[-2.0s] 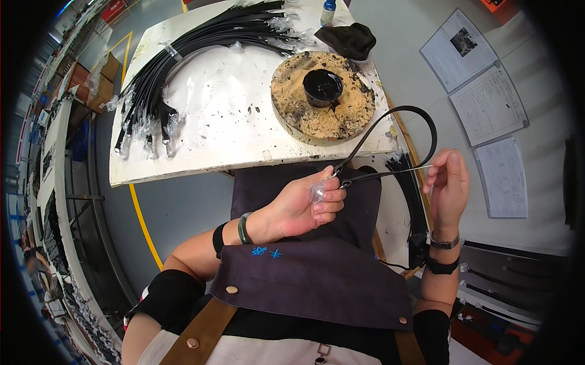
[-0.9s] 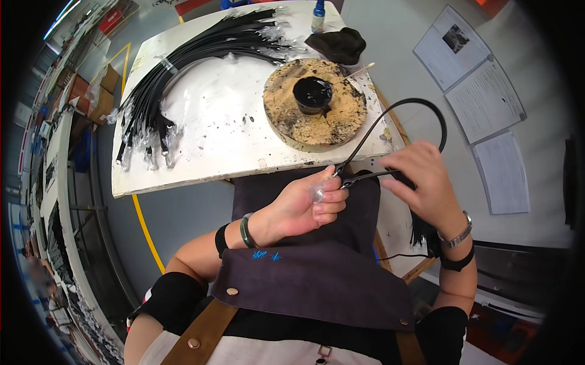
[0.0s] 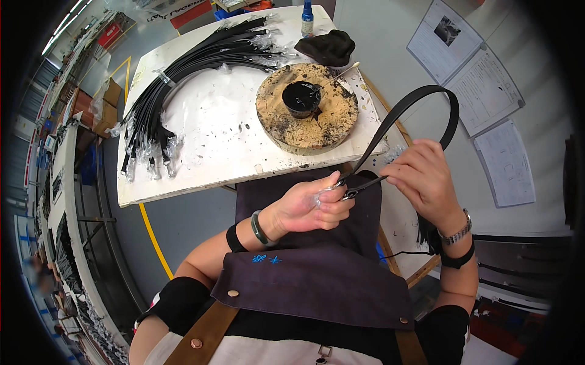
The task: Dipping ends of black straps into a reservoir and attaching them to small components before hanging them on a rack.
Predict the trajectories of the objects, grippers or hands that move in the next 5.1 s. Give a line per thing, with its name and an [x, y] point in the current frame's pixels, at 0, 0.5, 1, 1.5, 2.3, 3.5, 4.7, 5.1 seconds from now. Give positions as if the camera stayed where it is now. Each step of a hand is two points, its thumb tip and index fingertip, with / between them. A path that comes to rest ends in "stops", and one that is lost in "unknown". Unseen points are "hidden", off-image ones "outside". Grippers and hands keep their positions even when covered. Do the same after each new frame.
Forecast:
black strap with metal clasps: [444, 90] [455, 99] [488, 166] [496, 211] [539, 205] [544, 210] [548, 202] [548, 199]
left hand: [337, 171]/[318, 199] [338, 164]/[323, 197] [391, 192]/[372, 188] [433, 211]/[429, 199] [458, 178]/[464, 167] unknown
right hand: [394, 179]/[393, 172] [400, 179]/[398, 171] [432, 222]/[435, 212] [471, 195]/[472, 186] [557, 182]/[548, 173] [560, 193]/[560, 186] unknown

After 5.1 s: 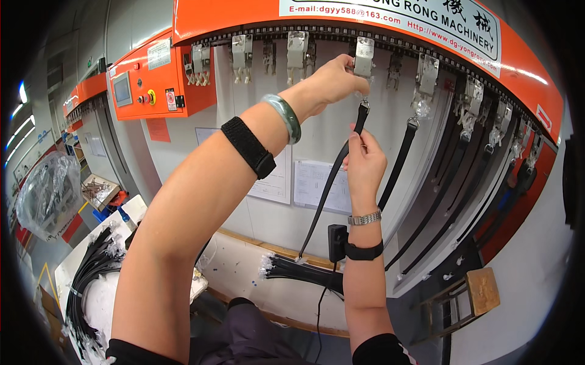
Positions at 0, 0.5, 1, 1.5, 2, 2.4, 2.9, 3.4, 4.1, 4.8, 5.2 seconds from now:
black strap with metal clasps: [329, 185] [348, 186] [287, 235] stops
black strap with metal clasps: hidden hidden hidden hidden hidden [78, 277] [33, 234] hidden [174, 255] [163, 268] [185, 222]
left hand: [368, 92]/[360, 73] [372, 95]/[358, 76] [205, 277]/[204, 256] [65, 298]/[67, 299] [75, 274]/[75, 272] [77, 270]/[78, 270] [31, 233]/[34, 234] unknown
right hand: [354, 137]/[351, 132] [359, 150]/[364, 137] [279, 298]/[282, 300] [235, 274]/[237, 285] [216, 273]/[220, 282] [220, 274]/[224, 283] [204, 271]/[209, 281] [187, 284]/[191, 291] [196, 245]/[191, 243] [221, 296]/[220, 297] [203, 237]/[193, 225]

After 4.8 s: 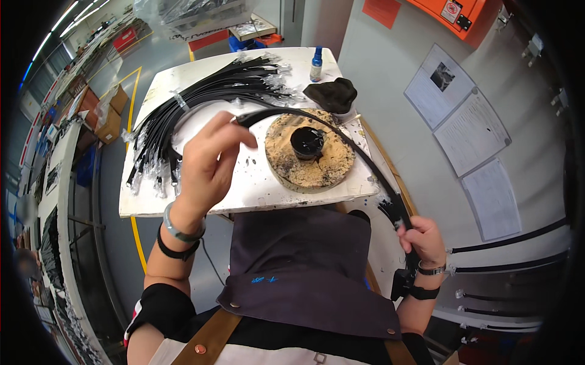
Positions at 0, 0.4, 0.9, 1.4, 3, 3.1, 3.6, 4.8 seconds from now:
black strap with metal clasps: [355, 148] [455, 146] [452, 160] [439, 182] [375, 179] [379, 180] [395, 172] [393, 179]
thin applicator stick: [344, 122] [344, 122] [344, 122] [344, 122] [343, 127] [343, 129] [379, 166] [374, 173]
left hand: [239, 148]/[258, 147] [342, 217]/[361, 212] [362, 231]/[364, 225] [333, 226]/[329, 217] [307, 222]/[303, 218] [307, 221]/[303, 216] [312, 214]/[310, 207] [313, 218]/[312, 210]
right hand: [405, 226]/[397, 222] [457, 172]/[454, 152] [449, 180]/[448, 163] [452, 194]/[447, 191] [367, 112]/[355, 122] [371, 111]/[358, 121] [413, 140]/[399, 153] [407, 148]/[393, 160]

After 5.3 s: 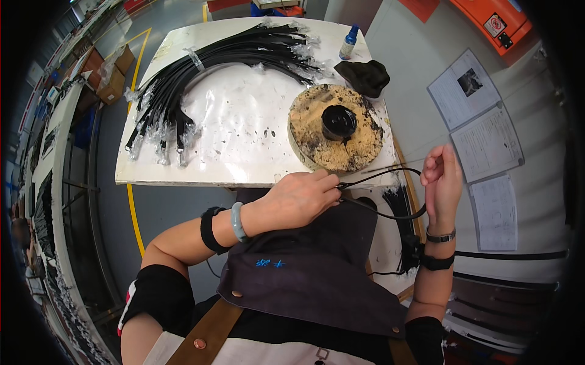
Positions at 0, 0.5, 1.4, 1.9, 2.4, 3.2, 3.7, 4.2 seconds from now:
black strap with metal clasps: [425, 181] [406, 180] [433, 160] [434, 160] [434, 161] [433, 160] stops
thin applicator stick: [402, 164] [381, 125] [408, 196] [409, 198] [410, 199] [414, 199] stops
left hand: [333, 205]/[332, 196] [332, 206]/[327, 201] [347, 203]/[341, 199] unknown
right hand: [448, 146]/[433, 154] [416, 118]/[401, 123] [450, 190]/[432, 196] [450, 194]/[432, 199] [452, 196]/[434, 201] stops

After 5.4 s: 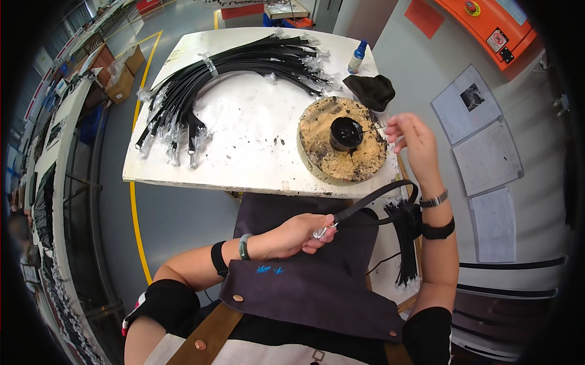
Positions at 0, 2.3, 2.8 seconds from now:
black strap with metal clasps: [413, 185] hidden [414, 172]
thin applicator stick: [377, 128] [401, 170] [386, 130]
right hand: [404, 116]/[391, 124] [426, 148]/[413, 163] [427, 117]/[413, 122]

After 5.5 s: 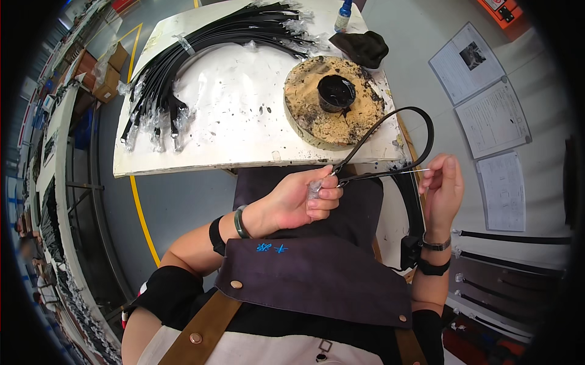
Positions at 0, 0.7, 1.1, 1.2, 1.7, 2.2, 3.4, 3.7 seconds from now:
black strap with metal clasps: hidden [415, 151] [464, 172] [485, 178] [523, 201] [533, 203] stops
thin applicator stick: [411, 172] [377, 77] [377, 77] [377, 77] hidden hidden hidden hidden
right hand: [453, 158]/[434, 167] [402, 68]/[391, 76] [434, 188]/[431, 179] [458, 197]/[454, 190] unknown

